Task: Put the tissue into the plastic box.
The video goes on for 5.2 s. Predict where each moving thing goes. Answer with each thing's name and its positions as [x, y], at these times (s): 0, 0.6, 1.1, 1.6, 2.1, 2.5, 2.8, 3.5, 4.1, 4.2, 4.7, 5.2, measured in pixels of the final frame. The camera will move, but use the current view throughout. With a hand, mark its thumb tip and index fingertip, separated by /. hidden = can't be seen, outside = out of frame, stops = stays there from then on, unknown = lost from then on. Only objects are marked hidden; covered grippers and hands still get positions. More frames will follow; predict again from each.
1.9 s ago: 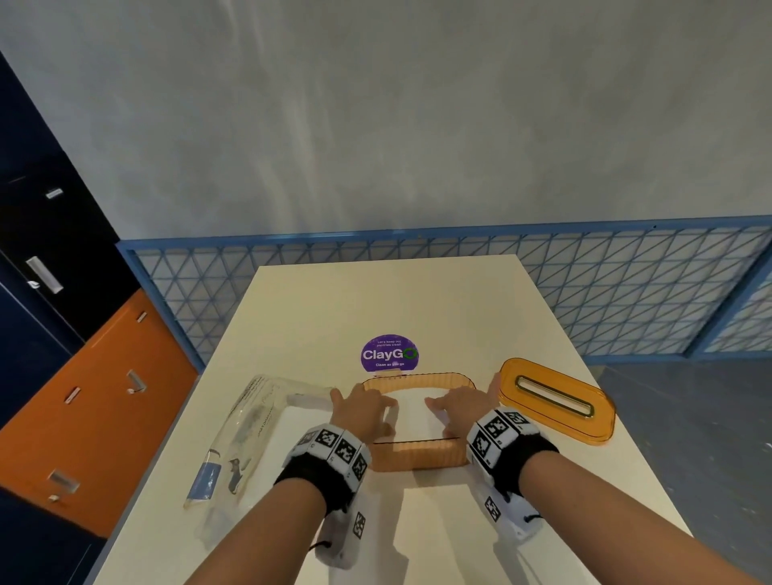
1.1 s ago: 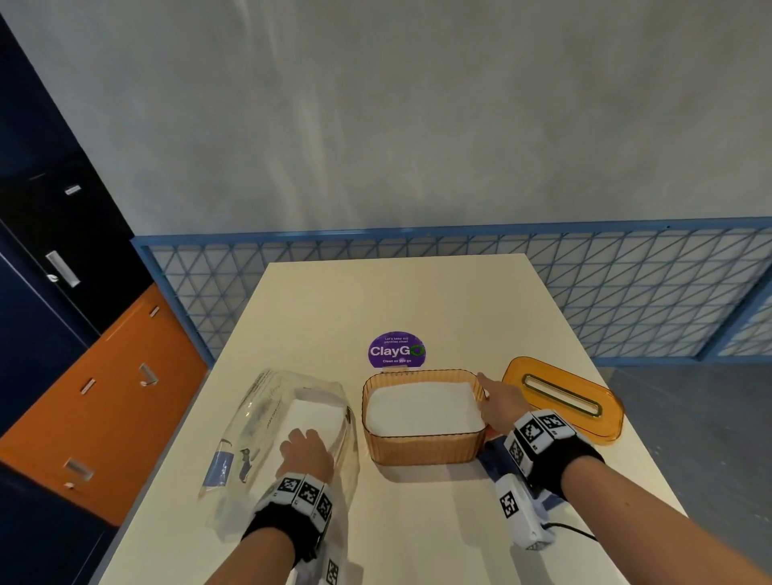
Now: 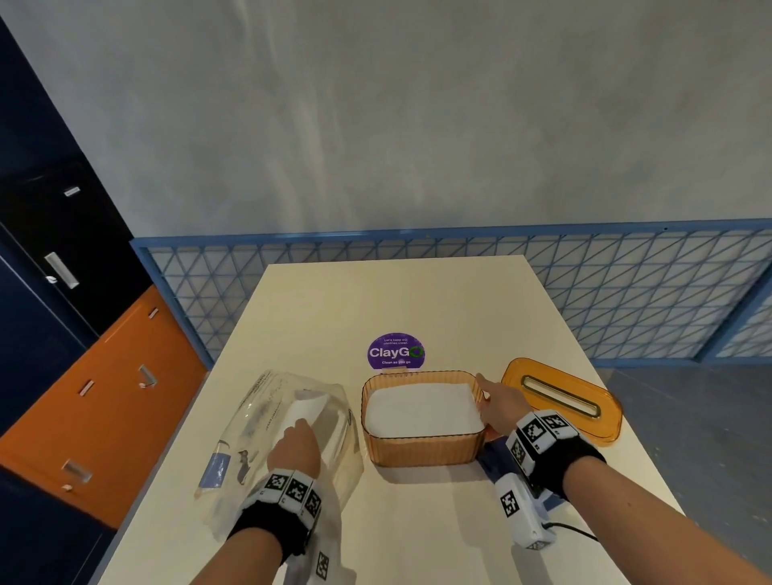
white tissue stack: [305, 414] [424, 350] [415, 365] [424, 405] [418, 407] [416, 408] [418, 415] stops
white tissue stack: hidden hidden hidden hidden hidden hidden [322, 416] [309, 423] [337, 340] [374, 342] [374, 359] [371, 374]
left hand: [304, 433]/[303, 421] [415, 397]/[417, 360] [372, 373]/[363, 364] [374, 400]/[370, 359] [391, 422]/[401, 404] [385, 409]/[396, 399] [312, 418]/[314, 415] [310, 457]/[312, 437] [315, 373]/[325, 357] [348, 374]/[357, 341] [341, 342]/[353, 355] [337, 367]/[348, 368]
right hand: [479, 400]/[479, 370] [431, 344]/[421, 338] [443, 348]/[435, 346] [470, 393]/[469, 358] [450, 429]/[432, 390] [451, 422]/[437, 392] [476, 383]/[473, 358] [484, 398]/[477, 370] [421, 335]/[414, 358] [409, 314]/[394, 349] [441, 333]/[444, 338] [420, 411]/[423, 361]

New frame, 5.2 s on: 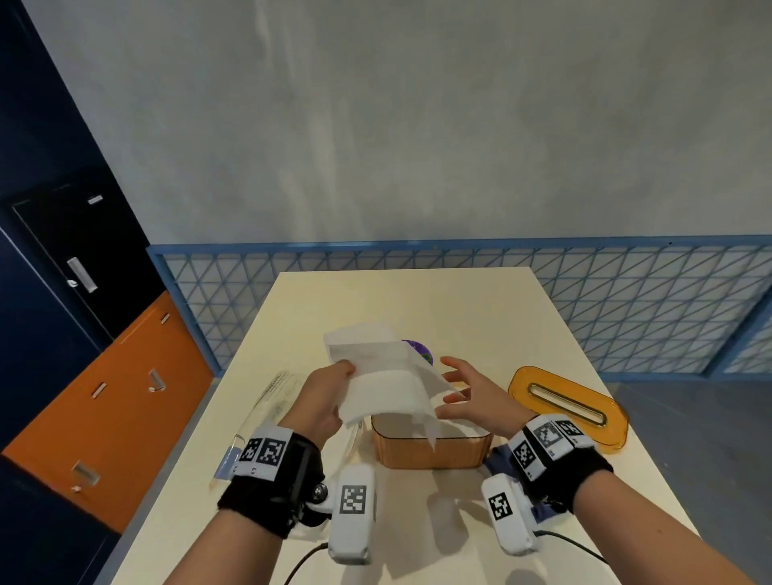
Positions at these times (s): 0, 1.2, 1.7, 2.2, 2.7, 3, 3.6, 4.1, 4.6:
white tissue stack: [384, 375] [428, 355] [435, 402] [426, 406] stops
left hand: [352, 368]/[362, 369] [389, 372]/[389, 365] [386, 403]/[379, 358] [402, 430]/[418, 400] [383, 398]/[396, 377] [333, 457]/[310, 443] [327, 459]/[317, 441] [336, 464]/[317, 447] [326, 452]/[323, 443]
right hand: [431, 412]/[434, 364] [459, 349]/[453, 338] [479, 409]/[485, 388] [460, 434]/[439, 396] [461, 407]/[449, 391] [482, 398]/[481, 379] [489, 406]/[483, 374] stops

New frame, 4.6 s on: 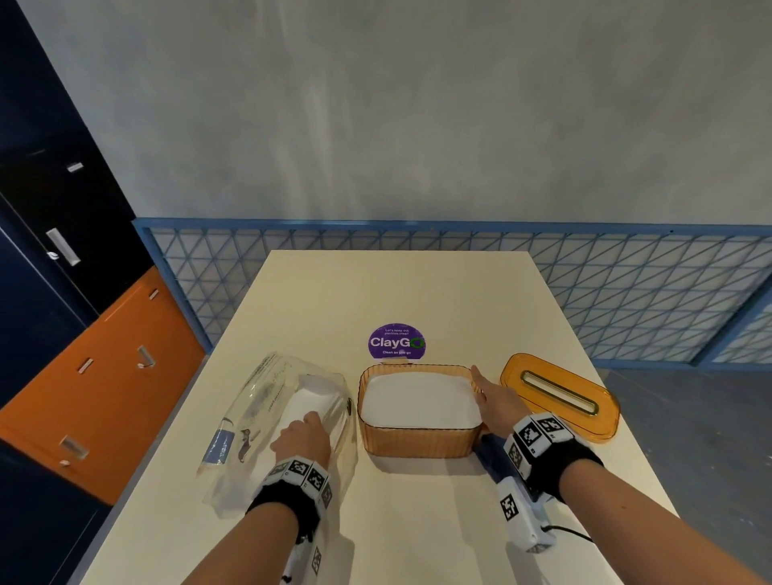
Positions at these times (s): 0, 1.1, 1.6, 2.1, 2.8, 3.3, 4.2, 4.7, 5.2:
white tissue stack: [308, 409] [306, 402] [303, 401] [357, 327] [416, 347] [428, 360] [425, 396] [420, 401] [415, 401]
left hand: [314, 435]/[311, 426] [307, 430]/[328, 393] [302, 430]/[312, 382] [324, 370]/[337, 338] [369, 361]/[356, 332] [390, 361]/[377, 334] [377, 383]/[371, 339] [387, 414]/[408, 386] [321, 399]/[332, 385]
right hand: [478, 396]/[473, 361] [478, 394]/[475, 363] [477, 393]/[473, 363] [419, 318]/[400, 352] [443, 330]/[433, 319] [456, 365]/[452, 354] [465, 390]/[465, 366] [451, 419]/[433, 386] [453, 385]/[442, 369]

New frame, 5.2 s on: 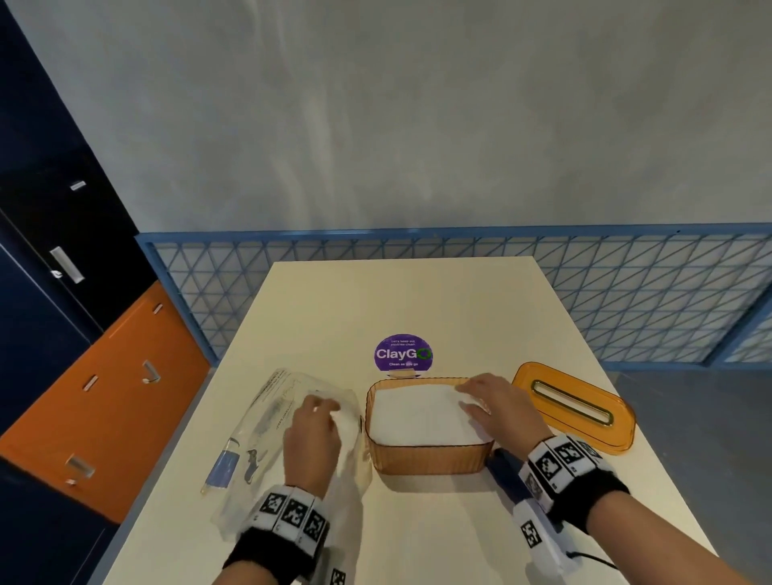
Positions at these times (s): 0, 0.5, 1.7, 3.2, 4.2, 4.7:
white tissue stack: hidden [323, 433] [319, 424] [362, 367] [424, 365] [422, 362]
left hand: [329, 417]/[339, 402] [326, 472]/[309, 447] [325, 457]/[322, 437] [330, 427]/[327, 404] [418, 402]/[399, 372] [364, 350]/[358, 333]
right hand: [463, 399]/[451, 382] [462, 417]/[470, 380] [468, 415]/[476, 377] [427, 334]/[412, 362] [438, 362]/[442, 324] [456, 352]/[450, 325]

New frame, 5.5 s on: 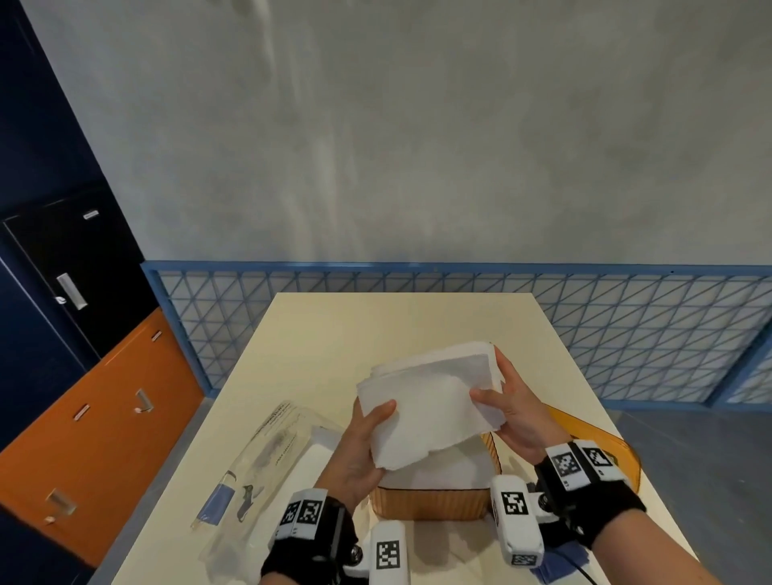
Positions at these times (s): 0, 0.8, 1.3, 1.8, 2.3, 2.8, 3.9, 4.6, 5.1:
white tissue stack: [429, 403] [440, 412] [452, 391] [441, 416] [445, 416] [450, 400] [451, 400] [418, 405] [425, 405]
left hand: [408, 405]/[393, 382] [414, 393]/[388, 345] [417, 406]/[407, 384] [385, 374]/[408, 385] [410, 408]/[410, 424] [409, 417]/[417, 426] [413, 381]/[394, 357] [409, 399]/[414, 388] [392, 398]/[398, 389]
right hand: [463, 394]/[476, 344] [472, 412]/[500, 355] [491, 378]/[504, 338] [475, 395]/[495, 349] [473, 413]/[479, 364] [483, 405]/[484, 365] [481, 398]/[490, 348] [435, 393]/[421, 372] [457, 409]/[459, 400]

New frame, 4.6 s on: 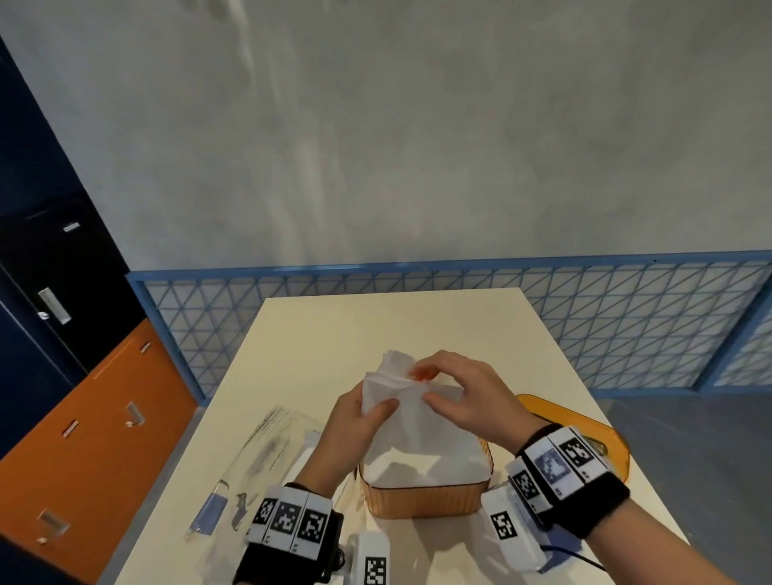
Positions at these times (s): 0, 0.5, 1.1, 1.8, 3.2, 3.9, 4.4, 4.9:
white tissue stack: [407, 404] [414, 403] [419, 405] [423, 434] [423, 435] [421, 416] [425, 423] [431, 451]
left hand: [398, 398]/[403, 387] [381, 397]/[387, 388] [395, 408]/[394, 392] [396, 424]/[381, 404] [381, 429]/[375, 412] [385, 424]/[371, 396] [377, 421]/[364, 377] [381, 445]/[388, 409]
right hand: [423, 391]/[409, 371] [446, 405]/[448, 396] [445, 424]/[450, 392] [453, 427]/[456, 407] [456, 424]/[458, 383] [455, 419]/[457, 401] [461, 413]/[467, 409] [464, 447]/[471, 410]

